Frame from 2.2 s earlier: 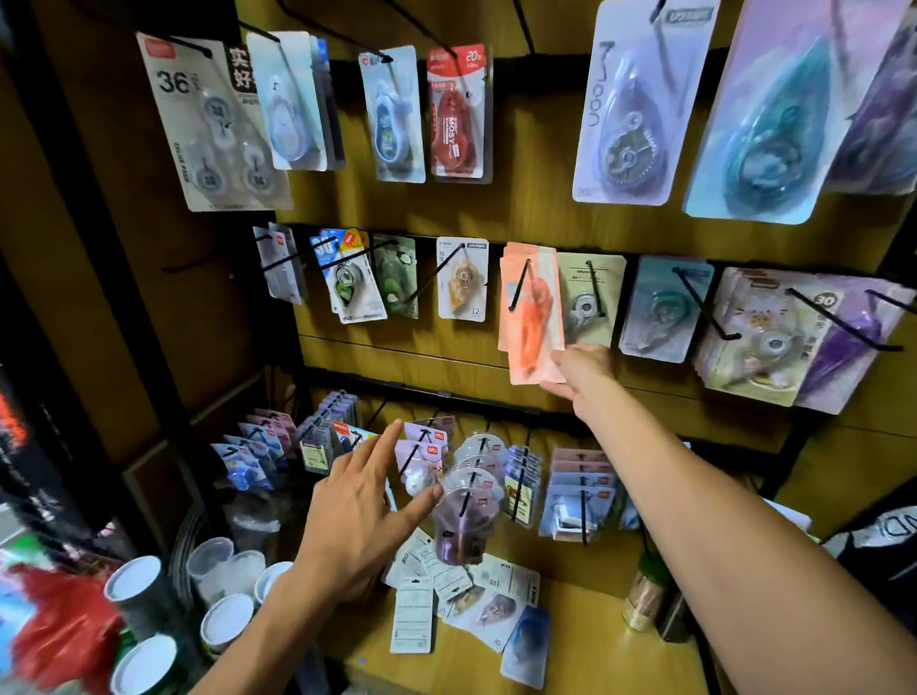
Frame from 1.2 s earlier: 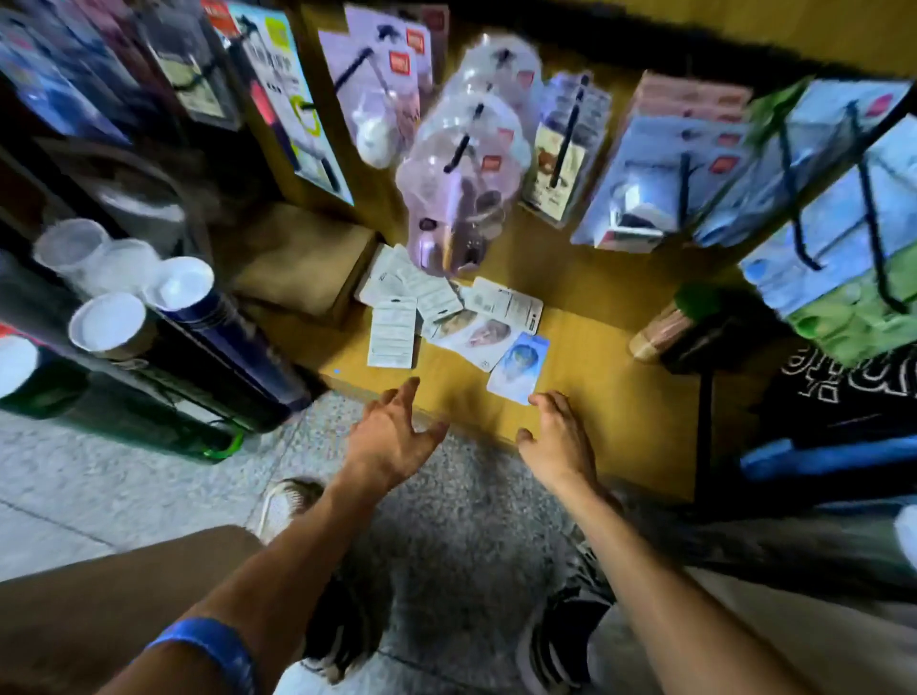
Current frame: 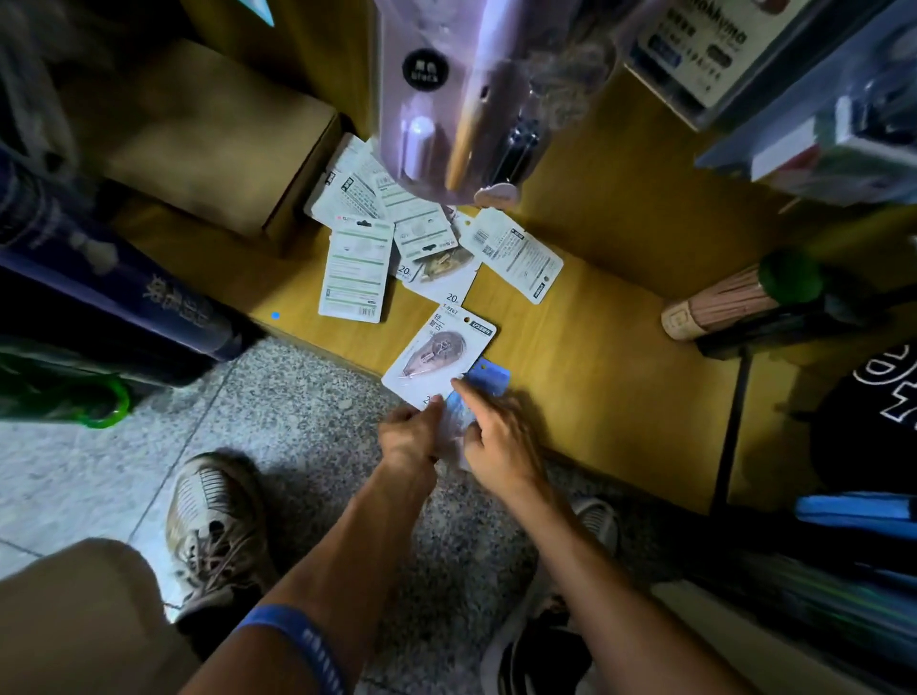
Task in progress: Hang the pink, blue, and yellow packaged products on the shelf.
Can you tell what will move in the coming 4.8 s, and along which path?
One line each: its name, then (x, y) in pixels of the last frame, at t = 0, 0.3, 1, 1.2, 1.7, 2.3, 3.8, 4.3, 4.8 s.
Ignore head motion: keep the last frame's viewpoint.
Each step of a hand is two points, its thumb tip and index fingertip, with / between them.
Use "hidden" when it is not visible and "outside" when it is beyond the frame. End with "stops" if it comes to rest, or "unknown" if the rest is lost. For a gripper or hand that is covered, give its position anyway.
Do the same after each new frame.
blue card correction tape pack: (476, 394) (442, 411) (402, 394) (411, 344) (427, 364) (441, 381) hidden hidden hidden
pink correction tape on white card: (437, 354) (423, 345) (408, 331) (413, 310) (429, 328) (421, 358) (453, 367) hidden hidden
yellow correction tape on white card: (513, 254) (513, 254) (494, 289) (506, 351) (464, 388) (473, 400) hidden hidden hidden
left hand: (440, 401)/(438, 409) (421, 402)/(424, 405) (387, 376)/(407, 366) (397, 333)/(403, 332) (419, 361)/(404, 337) (428, 387)/(409, 373) unknown
right hand: (471, 426)/(457, 383) (499, 346)/(493, 325) (516, 360)/(529, 314) (531, 390)/(527, 359) (457, 415)/(453, 428) (467, 426)/(459, 439) unknown

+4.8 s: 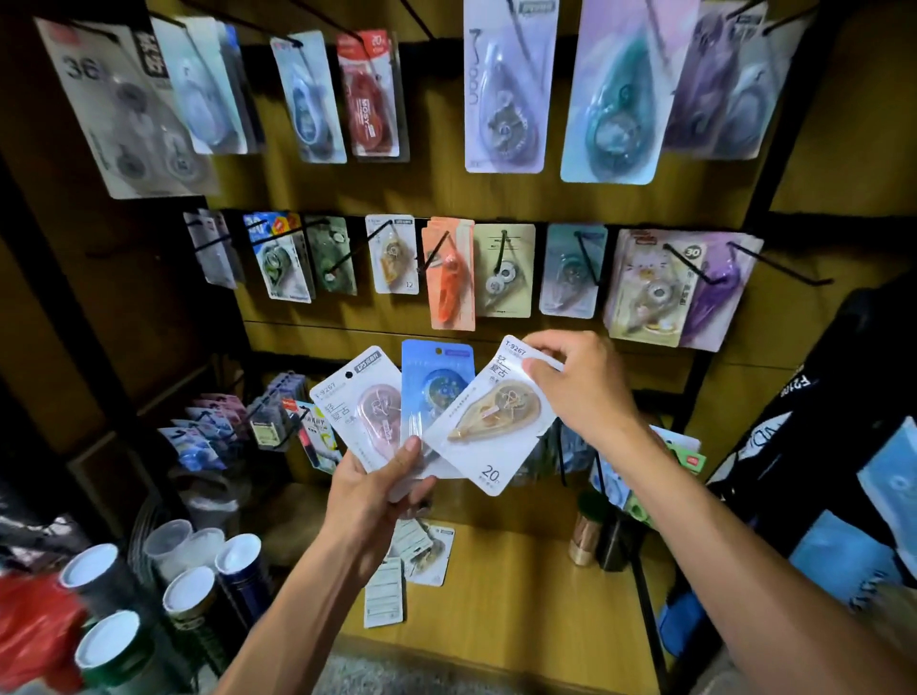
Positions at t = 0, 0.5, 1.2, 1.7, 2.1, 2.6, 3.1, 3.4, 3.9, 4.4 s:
blue card correction tape pack: (434, 390) (444, 374) (421, 382) (368, 371) (344, 384) (315, 392) (318, 388) (319, 387) (312, 356) (327, 358)
pink correction tape on white card: (367, 413) (386, 403) (355, 412) (300, 400) (265, 409) (237, 408) (236, 406) (238, 404) (232, 365) (245, 370)
yellow correction tape on white card: (497, 413) (484, 407) (465, 410) (426, 388) (410, 399) (339, 334) (348, 322) (357, 313) (389, 259) (390, 259)
left hand: (427, 446)/(419, 430) (434, 447)/(412, 428) (406, 440)/(394, 421) (361, 417)/(345, 406) (324, 435)/(308, 424) (299, 430)/(280, 419) (296, 430)/(278, 421) (295, 425)/(276, 417) (284, 392)/(268, 385) (301, 389)/(289, 385)
right hand: (531, 356)/(516, 348) (501, 339)/(492, 326) (438, 415)/(452, 391) (406, 381)/(419, 374) (395, 401)/(406, 386) (363, 353)/(369, 333) (369, 344)/(358, 339) (370, 347)/(363, 314) (372, 289)/(396, 266) (332, 389)/(331, 383)

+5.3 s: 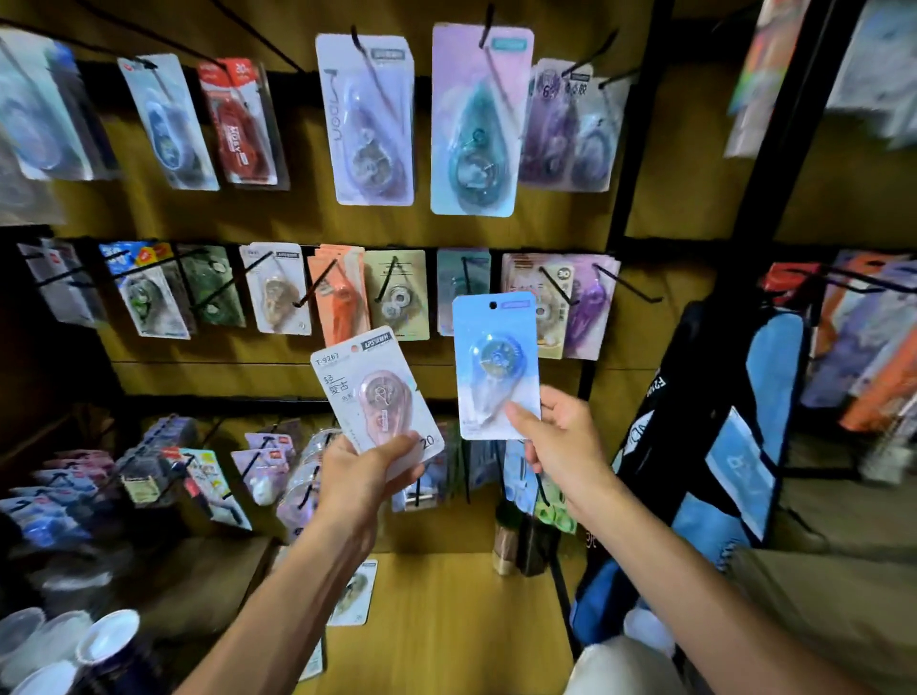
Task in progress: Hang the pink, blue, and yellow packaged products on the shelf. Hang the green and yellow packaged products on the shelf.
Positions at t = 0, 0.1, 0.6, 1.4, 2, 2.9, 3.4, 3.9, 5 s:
blue card correction tape pack: (497, 365) (494, 370) (480, 367) (478, 349) (463, 294) stops
pink correction tape on white card: (377, 398) (377, 398) (357, 397) (367, 396) (334, 388) (207, 372) (206, 371) (202, 358) (234, 302)
left hand: (416, 437)/(399, 423) (414, 436)/(396, 422) (394, 431)/(374, 421) (399, 424)/(382, 413) (343, 413)/(336, 389) (165, 439)/(142, 405) (169, 468)/(125, 425) (174, 463)/(129, 423) (165, 516)/(111, 474)
right hand: (509, 405)/(503, 402) (507, 407)/(499, 403) (500, 404)/(500, 412) (498, 380)/(509, 371) (451, 360)/(463, 341) (254, 397)/(262, 423) (253, 396)/(269, 426) (251, 383)/(260, 415) (272, 473)/(298, 433)

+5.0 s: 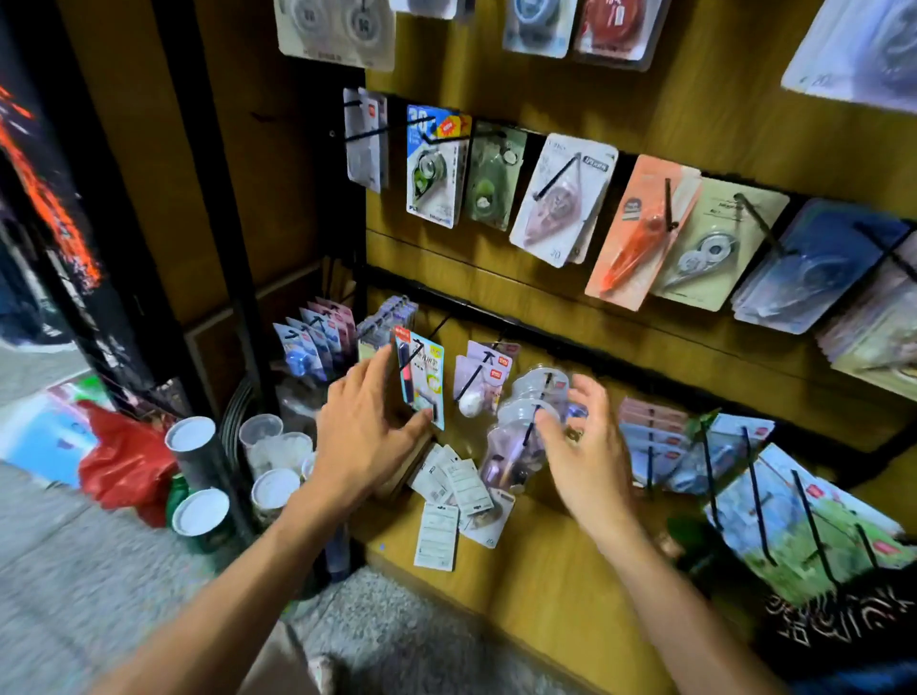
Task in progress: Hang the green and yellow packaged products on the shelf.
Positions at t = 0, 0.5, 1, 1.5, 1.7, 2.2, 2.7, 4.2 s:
green panda correction tape pack: (467, 487) (467, 487) (456, 479) (468, 485) (455, 514) (430, 516) (430, 527) (653, 527)
green panda correction tape pack: (437, 536) (437, 536) (442, 523) (440, 521) (429, 541) (412, 537) (410, 547) (547, 507)
yellow correction tape on white card: (489, 517) (489, 517) (489, 517) (489, 517) (489, 517) (484, 512) (484, 565) (663, 549)
left hand: (432, 408)/(389, 344) (426, 532)/(396, 490) (455, 539)/(437, 517) (437, 529)/(430, 520) (422, 543)/(426, 530) (437, 550)/(422, 540) (438, 565)/(423, 555) (628, 570)/(605, 521)
right hand: (537, 408)/(567, 374) (481, 578)/(497, 539) (469, 517)/(471, 487) (484, 513)/(488, 505) (468, 545)/(471, 539) (482, 534)/(485, 516) (485, 573)/(492, 552) (686, 584)/(665, 537)

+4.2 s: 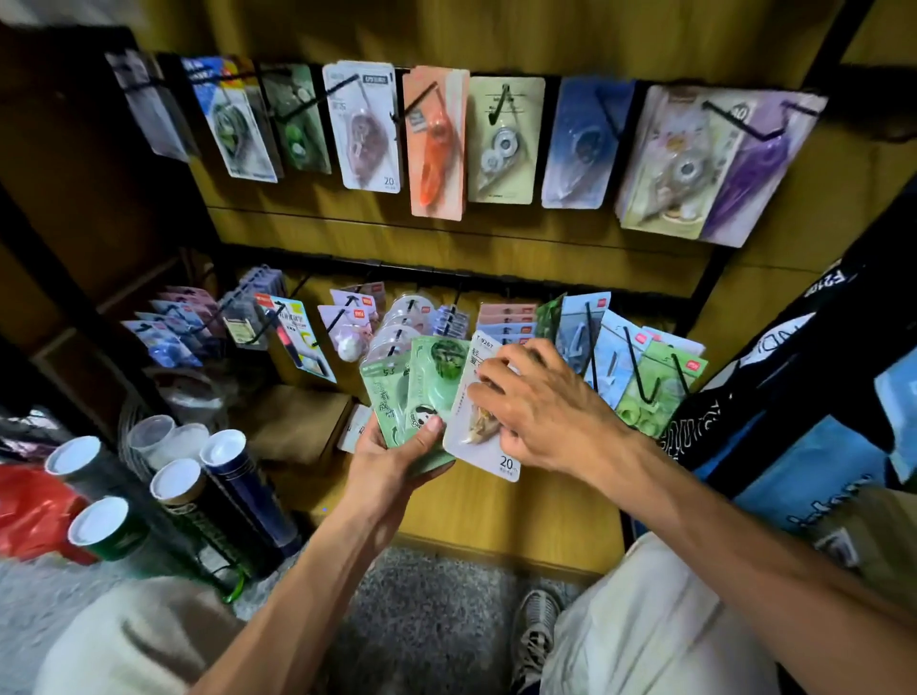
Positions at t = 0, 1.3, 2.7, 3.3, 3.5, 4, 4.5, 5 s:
green panda correction tape pack: (436, 381) (389, 233) (165, 202) (194, 228) (175, 226) (65, 75) outside (172, 87)
green panda correction tape pack: (390, 404) (343, 283) (199, 267) (198, 251) (183, 241) (160, 278) (163, 281) (172, 262)
yellow correction tape on white card: (487, 408) (466, 276) (366, 129) (371, 134) stops
left hand: (445, 428)/(433, 399) (421, 305)/(405, 302) (251, 283)/(236, 278) (243, 263)/(226, 256) (192, 233)/(191, 235) (145, 261)/(148, 255) (141, 263)/(140, 255) (145, 245)/(146, 236)
right hand: (512, 430)/(490, 399) (468, 314)/(474, 284) (344, 171)/(370, 137) (305, 256)/(318, 252) (302, 270)/(312, 264) (224, 172)/(235, 162) (178, 167)/(204, 172) (254, 143)/(280, 151)

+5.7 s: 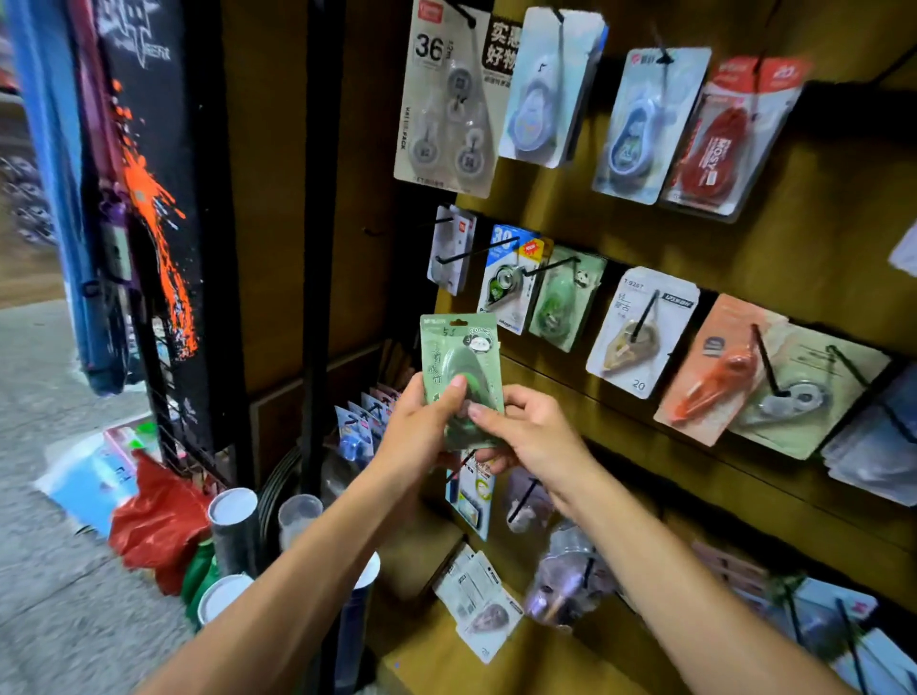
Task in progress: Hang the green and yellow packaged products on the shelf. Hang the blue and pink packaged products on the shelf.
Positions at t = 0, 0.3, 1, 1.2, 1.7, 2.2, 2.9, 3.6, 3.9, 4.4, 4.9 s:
green panda correction tape pack: (463, 380) (520, 343) (539, 326) (555, 311) (557, 300) (557, 300) hidden hidden hidden hidden hidden
pink correction tape on white card: (489, 622) (489, 622) (489, 622) (489, 622) (489, 622) (489, 622) (489, 617) (497, 694) outside outside outside
grey-blue correction tape on white card: (470, 589) (470, 589) (470, 589) (470, 589) (470, 589) (470, 589) (465, 588) (467, 638) (487, 670) outside outside
grey-blue correction tape on white card: hidden hidden hidden hidden hidden (454, 575) (454, 575) (450, 606) (464, 648) (465, 668) (468, 675)
left hand: (461, 371)/(467, 381) (450, 399)/(413, 353) (462, 431)/(424, 362) (451, 425)/(417, 359) (439, 453)/(406, 392) (459, 669)/(431, 595) (453, 637)/(458, 627) (449, 640)/(444, 637) outside/(466, 684) outside/(436, 688) outside
right hand: (471, 409)/(474, 403) (522, 374)/(533, 370) (539, 341)/(544, 351) (545, 325)/(561, 334) (534, 363)/(545, 369) outside/(519, 675) (475, 673)/(480, 642) outside outside outside outside

